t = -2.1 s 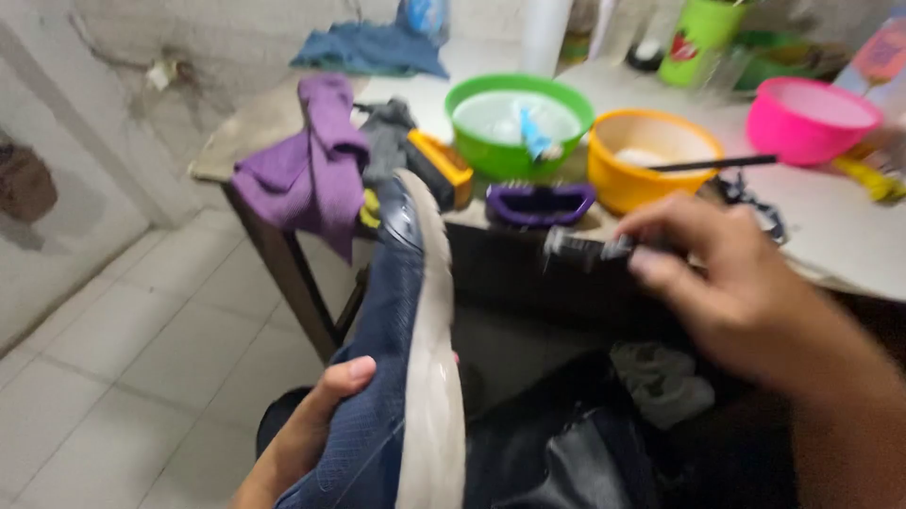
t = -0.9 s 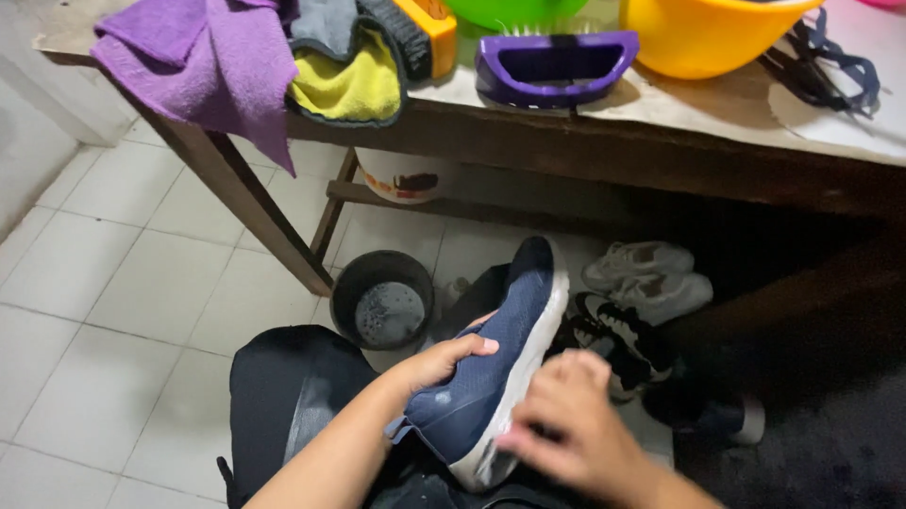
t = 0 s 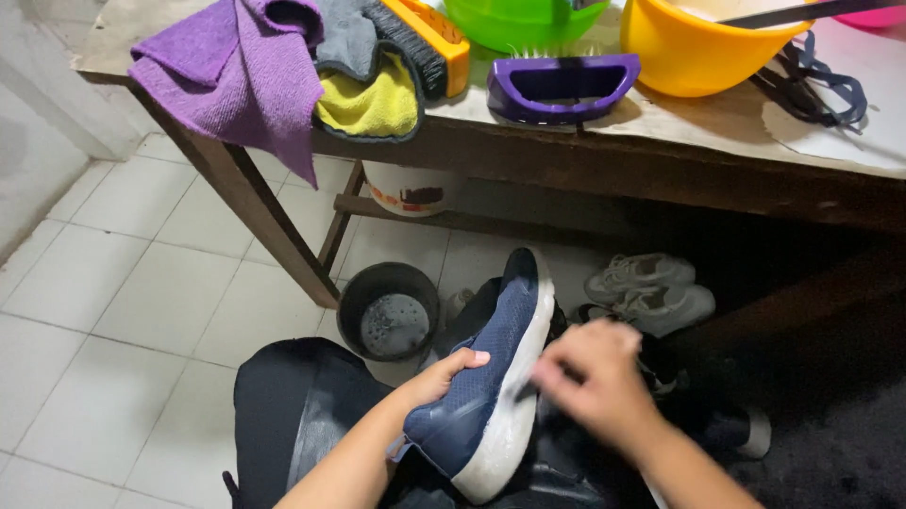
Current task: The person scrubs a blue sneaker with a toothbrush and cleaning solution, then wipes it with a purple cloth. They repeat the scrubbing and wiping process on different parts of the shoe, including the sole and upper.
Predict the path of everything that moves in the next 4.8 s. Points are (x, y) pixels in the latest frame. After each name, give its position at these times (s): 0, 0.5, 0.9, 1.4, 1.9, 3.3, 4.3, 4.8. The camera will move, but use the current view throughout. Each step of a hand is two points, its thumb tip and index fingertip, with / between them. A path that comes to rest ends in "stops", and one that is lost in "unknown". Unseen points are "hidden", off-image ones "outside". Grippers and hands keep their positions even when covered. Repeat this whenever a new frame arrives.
black toothbrush: (555, 372) (557, 410) (561, 390) (563, 371) (533, 407) (560, 388) (536, 451) (543, 437)
right hand: (533, 372)/(544, 375) (522, 417)/(537, 420) (540, 393)/(549, 400) (548, 366)/(567, 372) (515, 406)/(532, 410) (544, 386)/(561, 397) (508, 446)/(528, 449) (525, 429)/(543, 434)

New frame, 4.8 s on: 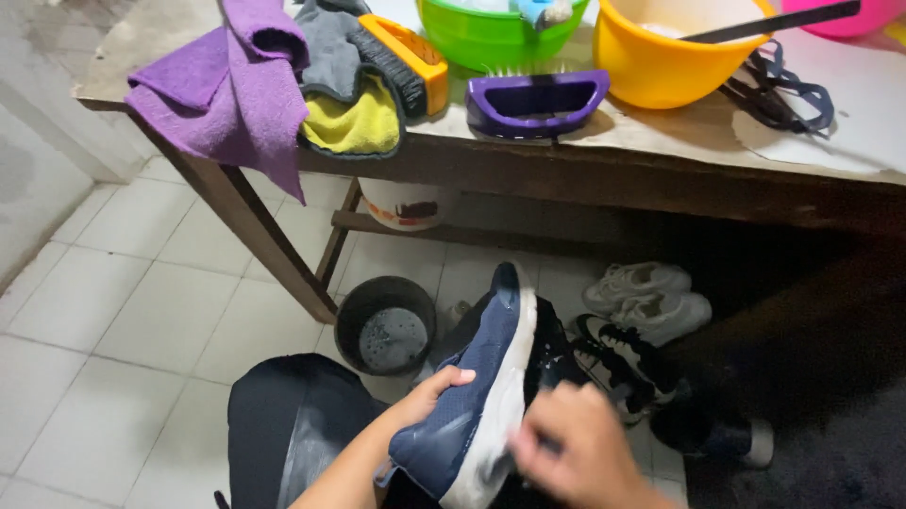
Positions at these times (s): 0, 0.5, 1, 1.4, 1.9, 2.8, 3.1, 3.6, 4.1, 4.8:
navy blue sneaker with white sole: (474, 392) (468, 390) (465, 404) (451, 412) (462, 414) (458, 416) (462, 415) (459, 417) (462, 414) (467, 411)
black toothbrush: (532, 445) (548, 378) (564, 343) (555, 361) (561, 349) (563, 361) (561, 368) (568, 358) (575, 343) (560, 381)
left hand: (467, 376)/(483, 390) (463, 371)/(480, 394) (456, 392)/(467, 415) (440, 396)/(459, 412) (450, 403)/(476, 392) stops
right hand: (514, 438)/(533, 443) (530, 369)/(551, 385) (555, 329)/(572, 348) (518, 364)/(534, 379) (551, 336)/(568, 356) (527, 371)/(550, 389) (520, 370)/(548, 393) (529, 359)/(546, 376) (563, 322)/(577, 339) (531, 365)/(554, 390)

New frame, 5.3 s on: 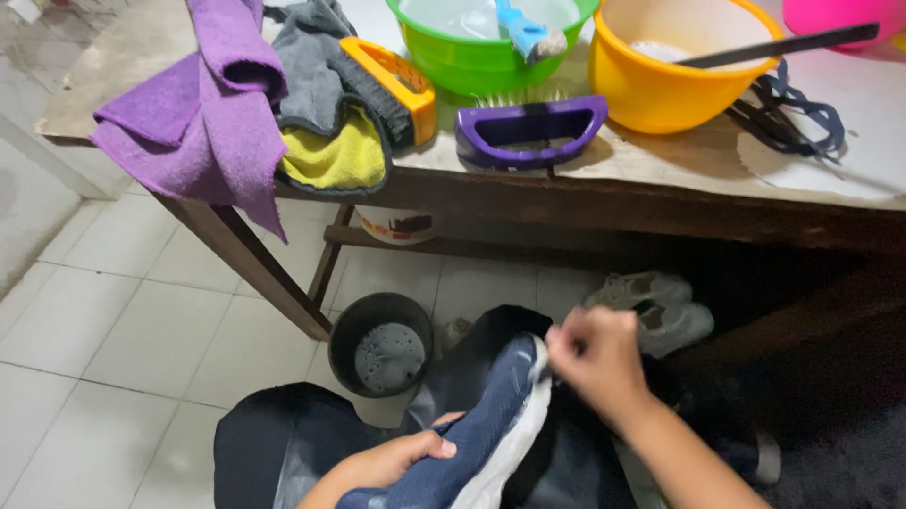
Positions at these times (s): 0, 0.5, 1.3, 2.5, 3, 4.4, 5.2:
black toothbrush: (572, 345) (578, 330) (559, 355) (584, 379) (580, 407) (583, 401) (574, 357)
right hand: (549, 331)/(564, 357) (559, 331)/(559, 339) (536, 357)/(555, 364) (570, 358)/(590, 389) (536, 402)/(558, 431) (554, 392)/(577, 424) (546, 356)/(572, 368)

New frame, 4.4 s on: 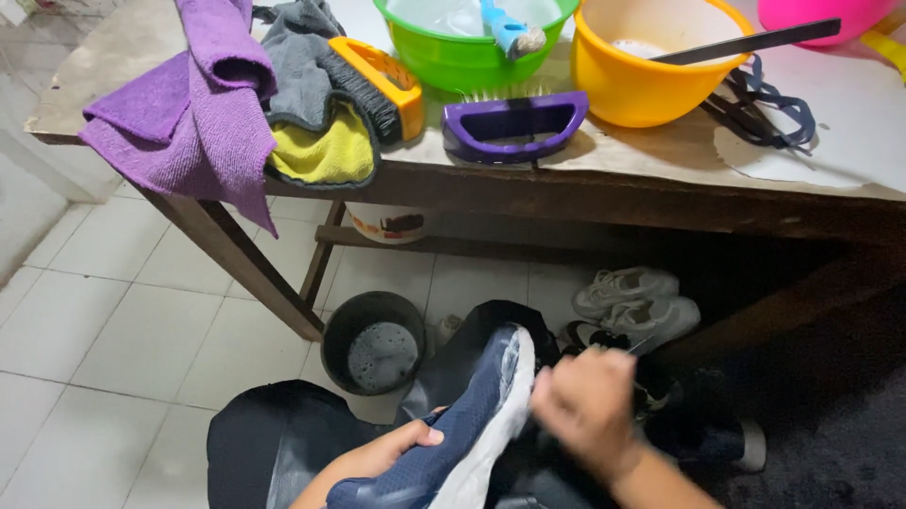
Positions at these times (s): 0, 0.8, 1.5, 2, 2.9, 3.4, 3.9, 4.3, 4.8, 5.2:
black toothbrush: (569, 387) (561, 347) (563, 310) (560, 323) (569, 339) (554, 387) (560, 405) (571, 391) (555, 404) (567, 385)
left hand: (435, 429)/(463, 418) (444, 438)/(474, 420) (438, 439)/(463, 416) (441, 431)/(466, 413) (437, 433)/(469, 418) (432, 434)/(464, 417) (434, 436)/(463, 417) (430, 434)/(460, 424) (431, 434)/(444, 455) (429, 430)/(448, 453)
right hand: (541, 380)/(564, 410) (534, 347)/(560, 357) (552, 305)/(561, 312) (539, 321)/(550, 328) (558, 324)/(572, 336) (532, 372)/(549, 397) (515, 401)/(536, 430) (532, 387)/(553, 418) (509, 407)/(528, 433) (540, 376)/(560, 404)

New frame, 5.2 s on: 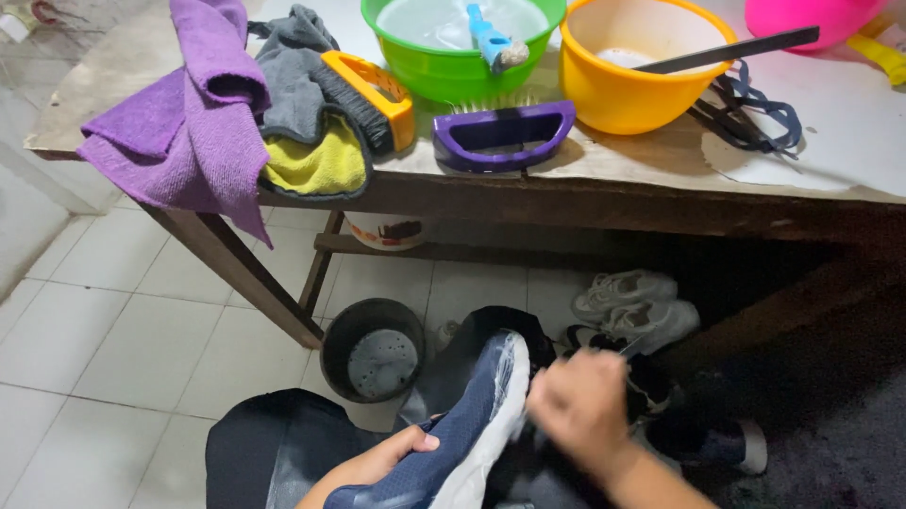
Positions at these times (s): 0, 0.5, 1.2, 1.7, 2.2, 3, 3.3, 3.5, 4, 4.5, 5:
navy blue sneaker with white sole: (453, 437) (458, 433) (453, 438) (439, 448) (441, 454) (448, 455) (443, 449) (450, 447) (452, 455) (451, 453) (445, 444)
black toothbrush: (566, 389) (551, 371) (554, 322) (520, 391) (492, 461) (513, 437) (504, 483) (516, 431) (514, 429) (505, 429) (486, 446)
left hand: (429, 434)/(449, 457) (436, 438)/(462, 423) (435, 439)/(465, 420) (424, 437)/(443, 454) (447, 420)/(455, 439) (435, 417)/(439, 427) (431, 416)/(442, 424) (434, 416)/(441, 425) (438, 416)/(441, 428) (434, 422)/(445, 437) (433, 412)/(439, 420)
right hand: (539, 380)/(559, 409) (535, 363)/(554, 385) (539, 315)/(563, 322) (492, 377)/(522, 396) (460, 451)/(494, 461) (487, 425)/(516, 449) (478, 460)/(514, 481) (499, 414)/(523, 432) (490, 412)/(517, 428) (485, 412)/(512, 432) (452, 441)/(485, 450)

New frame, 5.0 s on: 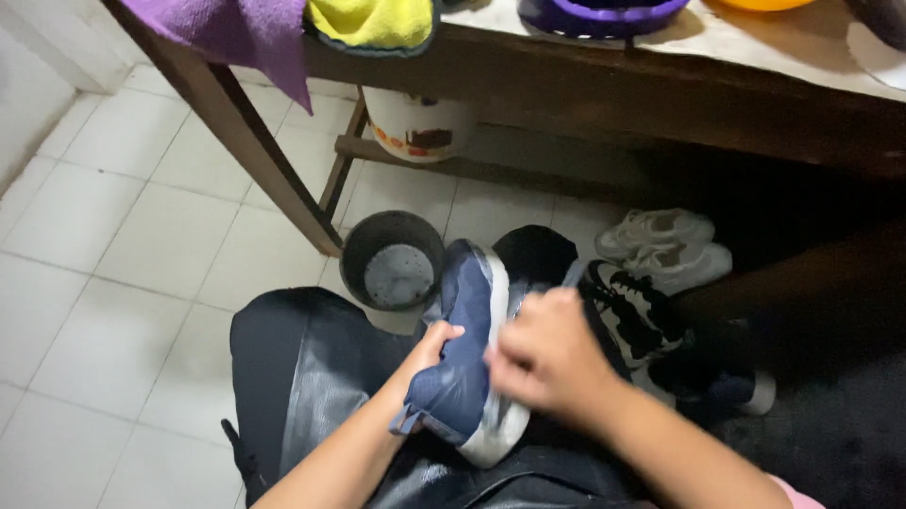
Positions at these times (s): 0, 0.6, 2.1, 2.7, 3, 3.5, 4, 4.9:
navy blue sneaker with white sole: (469, 361) (463, 311) outside (471, 350) (500, 356) (496, 356) (472, 366) (473, 363)
black toothbrush: (524, 362) (553, 325) outside (598, 363) (579, 353) (551, 397) (523, 406) (524, 400)
left hand: (459, 329)/(464, 338) (440, 291)/(451, 249) (563, 65)/outside (456, 312)/(465, 329) (496, 324)/(502, 334) (485, 329)/(491, 341) (464, 339)/(472, 351) (466, 337)/(484, 352)
right hand: (489, 354)/(522, 366) (524, 307)/(554, 308) outside (551, 366)/(606, 372) (548, 331)/(586, 352) (524, 383)/(549, 394) (512, 372)/(530, 379) (493, 394)/(525, 400)

